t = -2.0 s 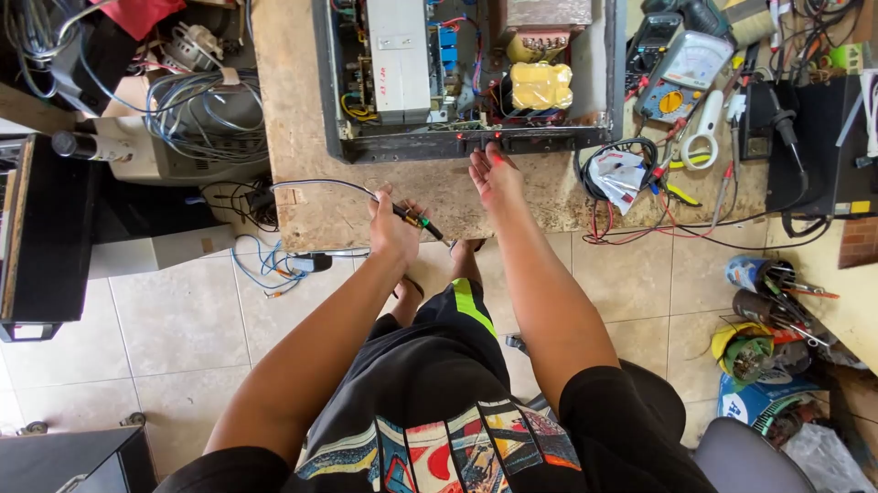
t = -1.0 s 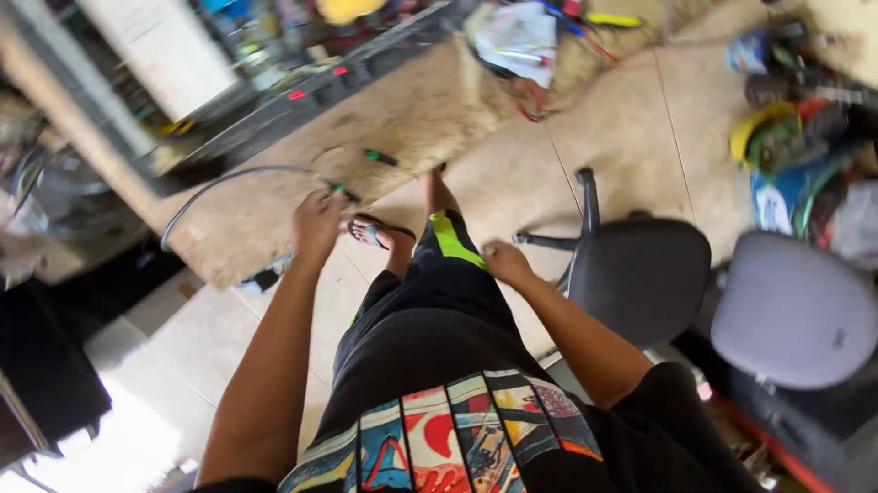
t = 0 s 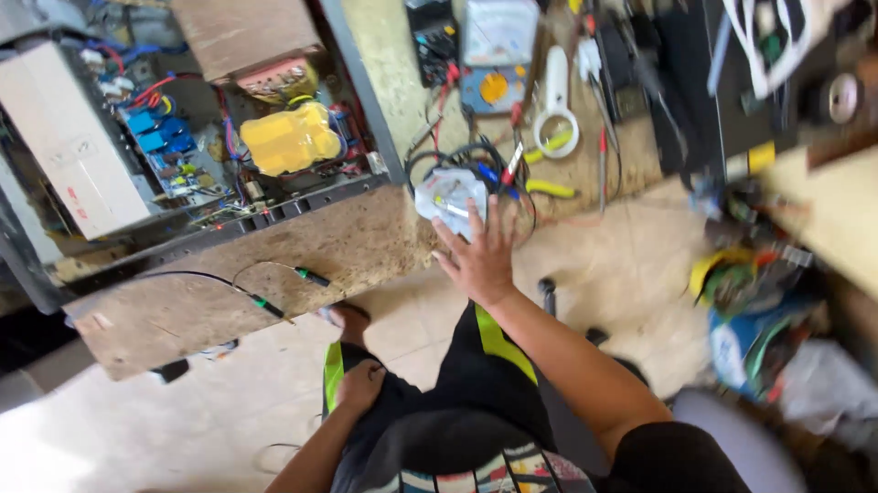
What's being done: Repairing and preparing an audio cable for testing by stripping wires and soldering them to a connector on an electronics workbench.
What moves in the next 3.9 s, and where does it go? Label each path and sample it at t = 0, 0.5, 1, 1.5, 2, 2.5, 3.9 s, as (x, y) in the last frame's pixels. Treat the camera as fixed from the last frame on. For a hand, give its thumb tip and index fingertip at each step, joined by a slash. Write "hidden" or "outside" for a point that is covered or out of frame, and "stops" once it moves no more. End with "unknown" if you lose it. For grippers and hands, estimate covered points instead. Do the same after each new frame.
black audio cable with green-collared jack plugs: (206, 275) (206, 275) (234, 302) (303, 223) (284, 273) (317, 307) (314, 322)
wheeled office chair: (604, 404) (500, 374) (539, 375) (493, 359) (469, 301) (451, 265) (451, 265)
left hand: (383, 369)/(382, 369) (500, 402)/(485, 383) (538, 387)/(528, 365) (495, 383)/(490, 357) (465, 315)/(456, 287) (456, 278)/(450, 272) (403, 229)/(411, 217)
right hand: (431, 252)/(435, 218) (427, 241)/(432, 228) (306, 285)/(308, 273) (422, 220)/(426, 204) (442, 226)/(442, 211) (455, 229)/(451, 213) (431, 245)/(436, 261)

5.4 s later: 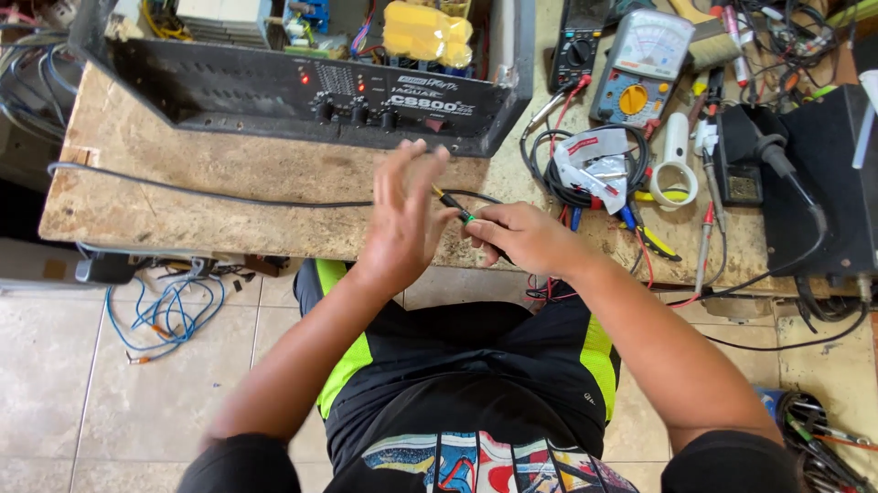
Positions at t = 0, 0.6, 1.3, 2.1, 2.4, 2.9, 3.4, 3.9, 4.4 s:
black audio cable with green-collared jack plugs: (309, 204) (350, 207) (346, 205) (349, 218) (335, 210) (334, 201) (327, 206) (329, 207) (341, 202)
left hand: (458, 205)/(444, 154) (451, 214)/(446, 217) (423, 212)/(426, 221) (461, 198)/(460, 208) (457, 199)/(459, 202) (452, 192)/(460, 195) (460, 192)/(465, 195) (470, 204)/(470, 190) (465, 201)/(458, 186)
right hand: (474, 226)/(476, 249) (462, 237)/(467, 248) (456, 216)/(456, 220) (482, 233)/(494, 255) (480, 206)/(496, 219) (490, 196)/(486, 197) (471, 211)/(475, 224) (478, 212)/(482, 202) (470, 211)/(469, 201)

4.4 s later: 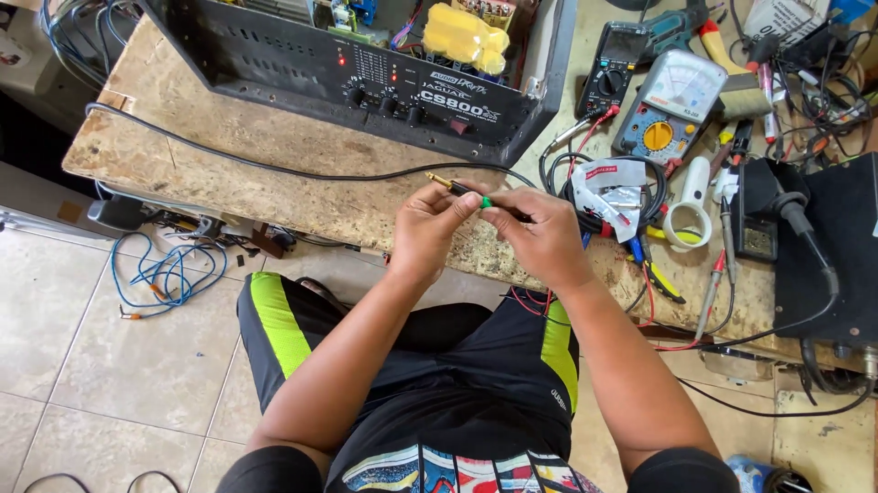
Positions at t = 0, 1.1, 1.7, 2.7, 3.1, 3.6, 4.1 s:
black connector barrel: hidden hidden (441, 184) (434, 199) stops
left hand: (479, 199)/(475, 183) (464, 194)/(456, 173) (463, 180)/(446, 179) (471, 202)/(465, 182) (464, 199)/(459, 190) (463, 200)/(458, 191) (464, 196)/(466, 184)

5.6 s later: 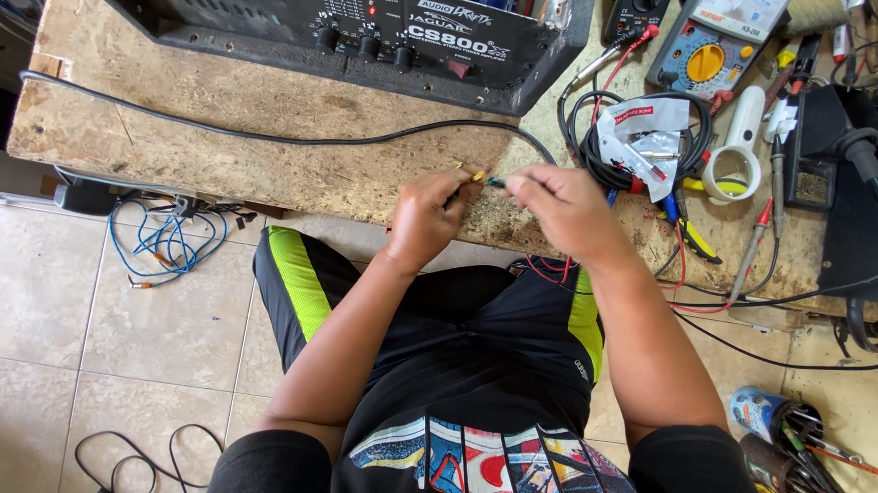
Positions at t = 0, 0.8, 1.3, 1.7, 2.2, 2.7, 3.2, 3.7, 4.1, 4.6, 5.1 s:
black connector barrel: (450, 200) (445, 177) (442, 179) (441, 180) (446, 186) (439, 178) (437, 168) hidden hidden hidden (439, 191)
small black plastic sleeve: hidden hidden hidden hidden hidden (480, 174) (473, 165) hidden hidden hidden (452, 161)
left hand: (482, 185)/(480, 174) (481, 164)/(474, 159) (478, 156)/(475, 142) (469, 156)/(473, 141) (483, 172)/(486, 161) (473, 162)/(476, 145) (471, 144)/(471, 125) (471, 149)/(466, 143) (466, 138)/(469, 149) (461, 138)/(465, 152) (476, 171)/(481, 169)
right hand: (519, 189)/(509, 212) (501, 171)/(493, 179) (491, 171)/(493, 165) (495, 167)/(491, 168) (496, 170)/(492, 177) (492, 173)/(481, 163) (532, 149)/(518, 131) (519, 160)/(521, 145) (481, 177)/(482, 164) (492, 183)/(499, 161) (499, 181)/(501, 164)

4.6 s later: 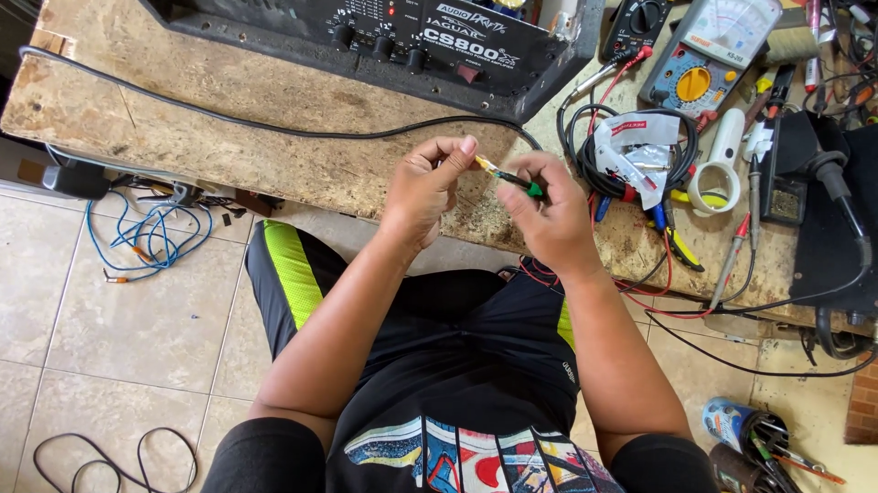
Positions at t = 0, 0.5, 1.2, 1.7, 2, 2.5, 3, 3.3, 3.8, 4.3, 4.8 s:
black audio cable with green-collared jack plugs: (350, 136) (359, 135) (363, 135) (367, 135) (362, 135) (365, 138) (359, 141) (363, 141) (368, 143) (380, 144) (396, 146)
black connector barrel: hidden (447, 188) (450, 190) (453, 201) (452, 205) (450, 213) (454, 207) (456, 209) (460, 207) (460, 208) (474, 219)
left hand: (471, 138)/(473, 152) (484, 169)/(488, 168) (489, 174)/(488, 171) (490, 185)/(489, 180) (484, 191)/(486, 194) (484, 202)/(486, 199) (488, 196)/(495, 202) (495, 207)/(497, 194) (501, 208)/(500, 182) (502, 209)/(501, 184) (516, 225)/(521, 198)
right hand: (499, 182)/(506, 161) (507, 179)/(509, 164) (512, 182)/(513, 166) (515, 186)/(516, 166) (510, 187)/(507, 173) (526, 169)/(518, 162) (520, 143)/(512, 132) (525, 149)/(513, 149) (522, 154)/(516, 158) (533, 164)/(544, 181) (558, 146)/(557, 105)

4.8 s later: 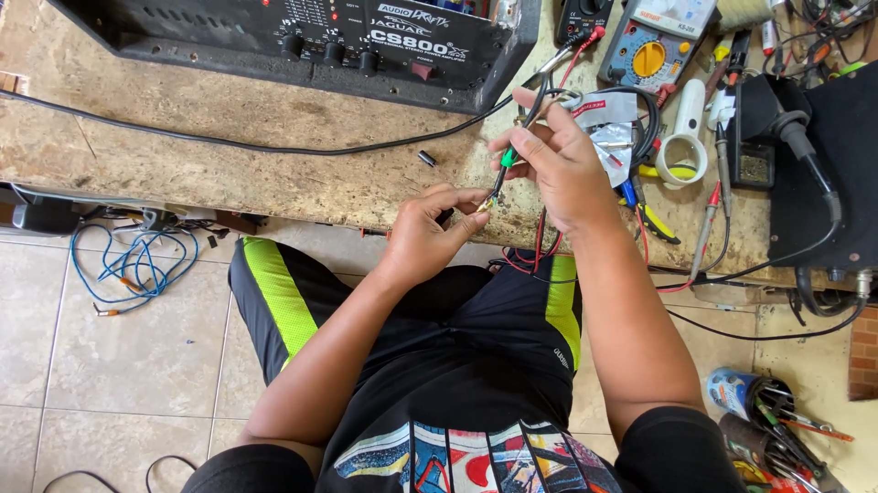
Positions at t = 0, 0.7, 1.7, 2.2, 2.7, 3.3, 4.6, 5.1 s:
black audio cable with green-collared jack plugs: (357, 151) (386, 149) (384, 144) (393, 141) (384, 144) (383, 140) (319, 153) (338, 176)
black connector barrel: (444, 215) (434, 161) stops
left hand: (486, 217)/(488, 190) (484, 181)/(494, 171) (479, 221)/(489, 205) (482, 215)/(485, 193) (484, 231)/(472, 190) (491, 231)/(473, 197) (395, 221)/(394, 237) (435, 235)/(445, 225)
right hand: (515, 134)/(511, 94) (525, 137)/(515, 113) (489, 145)/(496, 138) (537, 160)/(534, 139) (537, 173)/(534, 152) (540, 178)/(534, 149) (476, 223)/(450, 200) (477, 242)/(476, 222)

